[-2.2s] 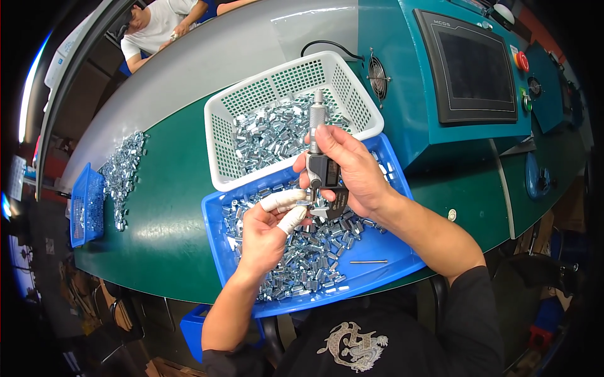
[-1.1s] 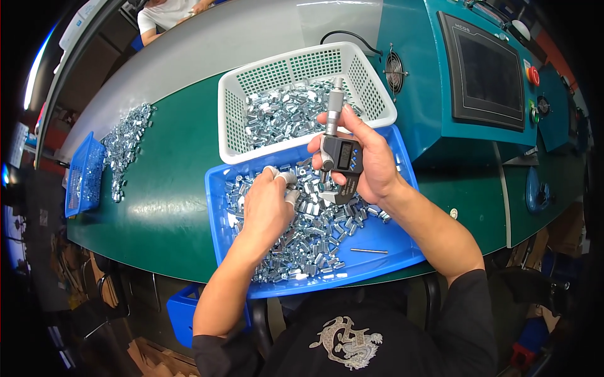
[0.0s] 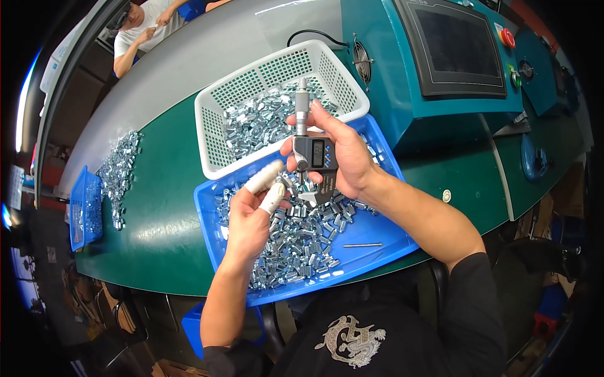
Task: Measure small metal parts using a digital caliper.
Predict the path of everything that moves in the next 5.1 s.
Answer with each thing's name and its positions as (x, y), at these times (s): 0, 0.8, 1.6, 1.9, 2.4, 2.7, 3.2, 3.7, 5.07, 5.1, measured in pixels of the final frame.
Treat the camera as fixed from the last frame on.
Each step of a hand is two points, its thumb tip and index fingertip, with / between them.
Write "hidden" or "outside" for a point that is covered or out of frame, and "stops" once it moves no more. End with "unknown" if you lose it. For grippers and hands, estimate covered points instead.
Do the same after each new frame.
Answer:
small silver metal part: (282, 179) hidden (295, 188) (284, 181) hidden hidden hidden hidden hidden hidden

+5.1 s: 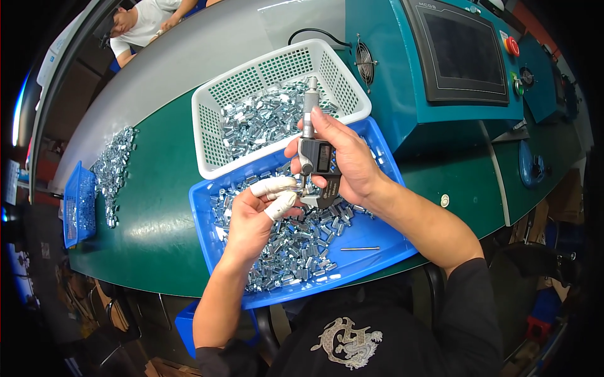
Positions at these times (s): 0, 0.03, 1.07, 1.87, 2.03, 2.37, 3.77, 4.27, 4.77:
left hand: (292, 196)/(296, 183) (292, 196)/(295, 183) (253, 168)/(242, 149) (302, 206)/(297, 196) (300, 199)/(295, 189) (299, 194)/(299, 179) (295, 198)/(299, 182) (297, 196)/(300, 184) (254, 169)/(243, 149)

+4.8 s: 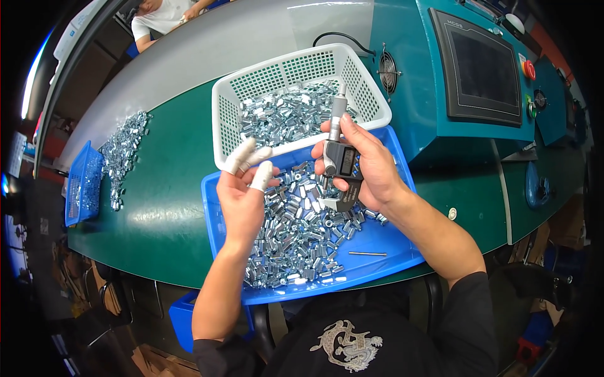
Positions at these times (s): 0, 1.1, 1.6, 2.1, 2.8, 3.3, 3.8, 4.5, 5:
left hand: (271, 165)/(261, 144) (312, 218)/(305, 205) (315, 224)/(314, 211) (310, 199)/(315, 182) (305, 195)/(307, 177) (310, 196)/(314, 183) (310, 195)/(314, 184) (311, 199)/(316, 185) (312, 200)/(316, 187)

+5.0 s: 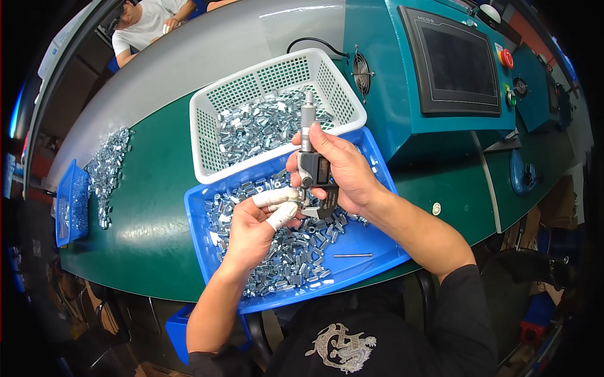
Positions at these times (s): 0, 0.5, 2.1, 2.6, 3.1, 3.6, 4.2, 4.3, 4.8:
small silver metal part: (302, 202) (303, 202) (270, 178) hidden hidden hidden hidden hidden hidden
left hand: (293, 207)/(296, 193) (293, 207)/(297, 192) (265, 185)/(262, 171) (292, 221)/(281, 205) (290, 219)/(287, 204) (291, 218)/(292, 203) (297, 204)/(295, 197) (296, 201)/(296, 190) (295, 201)/(296, 191)

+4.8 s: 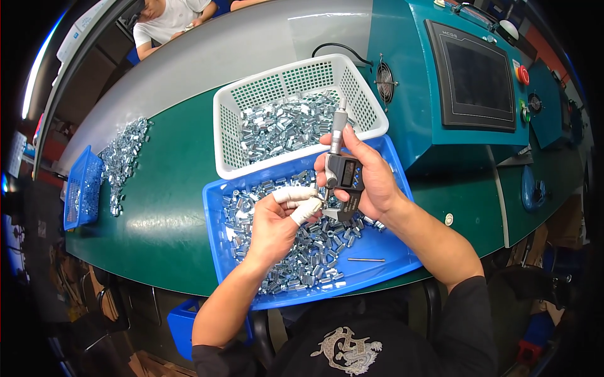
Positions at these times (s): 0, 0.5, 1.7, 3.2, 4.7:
left hand: (315, 202)/(317, 193) (312, 201)/(314, 192) (311, 201)/(314, 192) (308, 212)/(302, 196) (316, 206)/(320, 193)

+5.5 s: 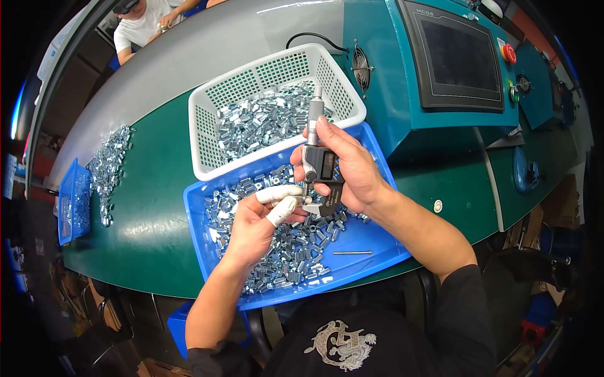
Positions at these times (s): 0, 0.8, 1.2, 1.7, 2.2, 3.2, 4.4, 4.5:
left hand: (292, 200)/(299, 190) (291, 198)/(297, 189) (248, 170)/(237, 153) (293, 221)/(286, 210) (294, 205)/(288, 183) (294, 203)/(297, 189) stops

